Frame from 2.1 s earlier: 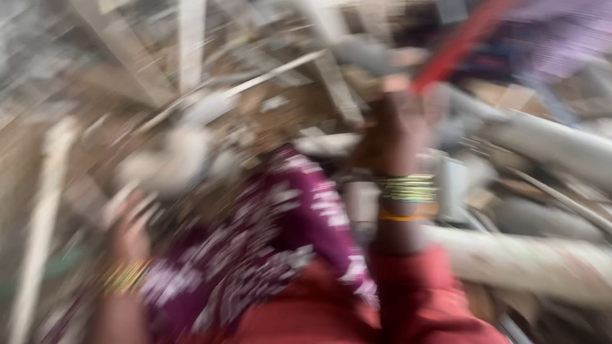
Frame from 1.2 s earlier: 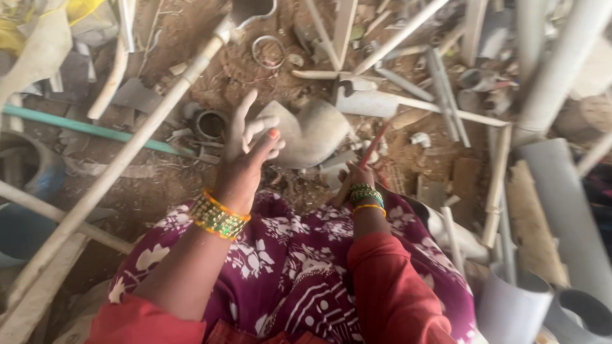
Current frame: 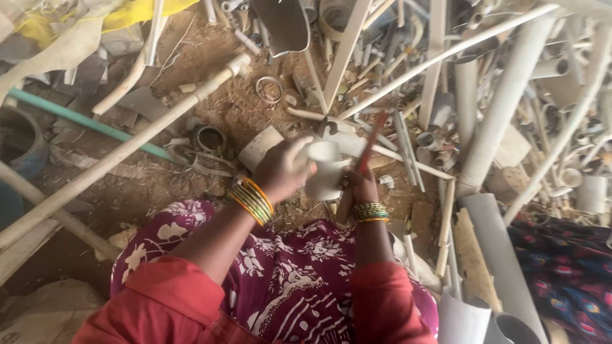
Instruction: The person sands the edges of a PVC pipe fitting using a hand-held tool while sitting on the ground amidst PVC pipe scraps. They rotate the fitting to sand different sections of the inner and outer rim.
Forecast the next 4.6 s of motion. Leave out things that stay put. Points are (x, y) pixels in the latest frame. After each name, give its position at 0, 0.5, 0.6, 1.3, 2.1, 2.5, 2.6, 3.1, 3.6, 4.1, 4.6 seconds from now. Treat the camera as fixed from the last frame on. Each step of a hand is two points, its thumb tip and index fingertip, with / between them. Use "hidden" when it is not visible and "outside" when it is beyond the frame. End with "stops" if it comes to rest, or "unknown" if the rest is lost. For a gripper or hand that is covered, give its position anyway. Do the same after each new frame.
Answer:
red metal blade tool with wooden handle: (365, 158) (406, 180) (401, 189) (398, 193) (395, 198) (403, 189) (389, 187) (325, 270) (334, 280) (341, 262) (309, 223)
split curved off-white PVC pipe piece: (325, 170) (302, 189) (294, 192) (279, 192) (341, 209) (345, 212) (341, 217) (329, 209) (339, 206) (319, 188) (288, 163)
left hand: (316, 163)/(312, 135) (324, 209)/(315, 206) (318, 208)/(313, 201) (290, 215)/(290, 207) (327, 240)/(334, 223) (320, 232)/(310, 185) (333, 267)/(322, 180) (337, 248)/(325, 199) (330, 236)/(325, 194) (291, 196)/(293, 151) (239, 167)/(269, 138)
right hand: (346, 174)/(349, 165) (379, 214)/(382, 198) (383, 219)/(381, 212) (328, 226)/(317, 204) (377, 214)/(399, 191) (380, 211)/(409, 189) (373, 214)/(395, 189) (332, 226)/(326, 220) (323, 235)/(319, 235) (331, 235)/(328, 226) (334, 253)/(342, 225)

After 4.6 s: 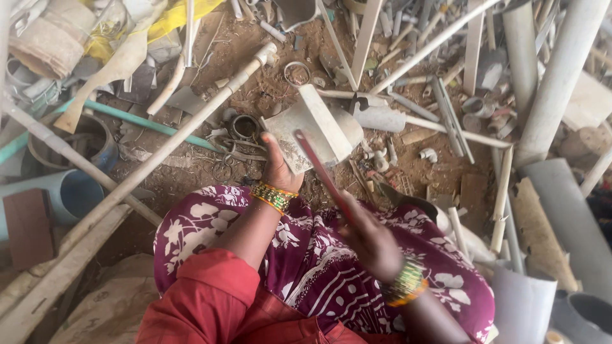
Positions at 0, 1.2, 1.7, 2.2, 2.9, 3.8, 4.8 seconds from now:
red metal blade tool with wooden handle: (330, 186) (298, 179) (297, 186) (305, 188) (312, 163) (310, 165) (334, 147)
split curved off-white PVC pipe piece: (308, 132) (297, 129) (279, 122) (270, 117) (294, 121) (308, 131) (333, 118)
left hand: (262, 137)/(291, 112) (250, 136)/(282, 111) (231, 130)/(260, 99) (221, 127)/(245, 94) (243, 136)/(276, 112) (263, 146)/(295, 127) (341, 147)/(291, 98)
right hand: (357, 215)/(361, 186) (329, 220)/(326, 188) (331, 221)/(323, 195) (338, 222)/(331, 194) (334, 214)/(330, 186) (325, 218)/(327, 179) (344, 203)/(351, 169)

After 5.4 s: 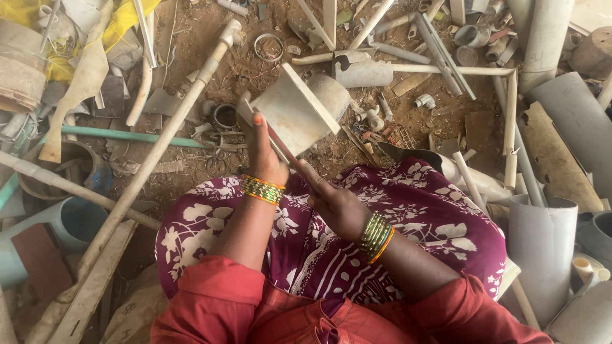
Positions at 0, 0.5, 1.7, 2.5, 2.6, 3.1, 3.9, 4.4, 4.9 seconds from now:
red metal blade tool with wooden handle: (285, 151) (300, 134) (306, 128) (307, 134) (305, 157) (314, 128) (284, 153) (308, 140) (296, 164)
split curved off-white PVC pipe piece: (292, 113) (262, 100) (258, 94) (243, 99) (238, 97) (242, 95) (250, 105) (273, 108) (272, 113)
left hand: (256, 120)/(247, 93) (220, 111)/(214, 89) (217, 107)/(201, 91) (207, 104)/(185, 94) (207, 103)/(182, 91) (218, 104)/(186, 91) (223, 107)/(201, 90) (242, 114)/(220, 85) (239, 120)/(226, 84)
right hand: (318, 188)/(307, 155) (337, 182)/(315, 154) (338, 185)/(321, 157) (344, 183)/(327, 161) (343, 185)/(326, 161) (346, 179)/(328, 156) (329, 183)/(312, 159) (325, 178)/(314, 152) (316, 187)/(314, 172)

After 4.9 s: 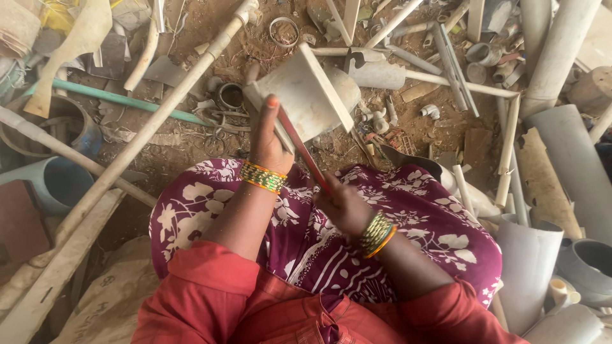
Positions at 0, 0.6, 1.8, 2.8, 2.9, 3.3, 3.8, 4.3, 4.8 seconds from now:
red metal blade tool with wooden handle: (306, 156) (329, 165) (325, 158) (370, 129) (363, 121) (360, 135) (320, 142) (312, 146) (310, 143)
split curved off-white PVC pipe piece: (300, 98) (263, 82) (300, 94) (341, 110) (341, 112) (320, 108) (318, 116) (314, 118) (319, 124)
left hand: (271, 100)/(255, 64) (222, 90)/(227, 55) (263, 108)/(271, 87) (347, 140)/(321, 87) (349, 139)/(323, 87) (286, 106)/(284, 77) (259, 104)/(283, 82) (263, 108)/(285, 89) (270, 109)/(289, 91)
right hand: (324, 181)/(323, 166) (340, 178)/(338, 165) (335, 180)/(335, 166) (365, 153)/(364, 154) (369, 149)/(368, 154) (371, 160)/(360, 158) (339, 173)/(336, 167) (338, 174)/(334, 168) (340, 172)/(341, 174)

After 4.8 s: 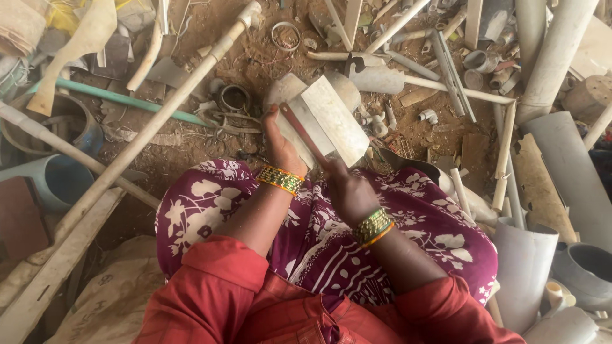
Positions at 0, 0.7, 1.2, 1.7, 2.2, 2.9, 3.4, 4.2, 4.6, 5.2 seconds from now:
red metal blade tool with wooden handle: (311, 143) (347, 165) (335, 164) (308, 155) (313, 144) (318, 144) (308, 148) (346, 126) (343, 154) (337, 140)
split curved off-white PVC pipe piece: (320, 124) (324, 120) (307, 113) (319, 124) (299, 106) (312, 110) (320, 119) (337, 114) (341, 112) (336, 93)
left hand: (272, 109)/(291, 92) (271, 106)/(278, 74) (253, 106)/(260, 66) (250, 109)/(288, 76) (227, 104)/(270, 70) (242, 109)/(279, 85) (252, 106)/(297, 82) (278, 95)/(321, 84) (312, 112)/(308, 86) (309, 90)/(307, 74)
right hand: (341, 173)/(342, 174) (341, 165)/(346, 174) (335, 173)/(329, 172) (331, 180)/(326, 171) (334, 181)/(332, 171) (336, 174)/(330, 169) (328, 183)/(332, 189) (356, 156)/(361, 161) (338, 161)/(338, 162) (339, 155)/(337, 151)

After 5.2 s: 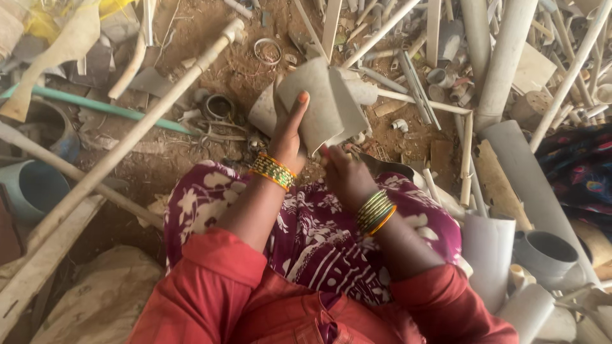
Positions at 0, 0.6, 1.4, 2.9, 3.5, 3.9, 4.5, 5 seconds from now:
red metal blade tool with wooden handle: (323, 150) (326, 151) (357, 65) (434, 99) (332, 55) (318, 81) (308, 89) (344, 69)
split curved off-white PVC pipe piece: (322, 105) (328, 95) (299, 43) (309, 47) (291, 32) (287, 36) (297, 34) (320, 45)
left hand: (299, 102)/(294, 89) (301, 95)/(316, 80) (280, 38)/(289, 35) (291, 25)/(278, 21) (277, 14)/(278, 16) (276, 13)/(269, 14) (283, 9)/(290, 12) (299, 27)/(309, 31)
right hand: (326, 164)/(323, 160) (324, 143)/(320, 157) (369, 97)/(366, 85) (430, 121)/(428, 117) (351, 95)/(338, 57) (348, 109)/(332, 78) (349, 118)/(338, 88) (349, 109)/(335, 63)

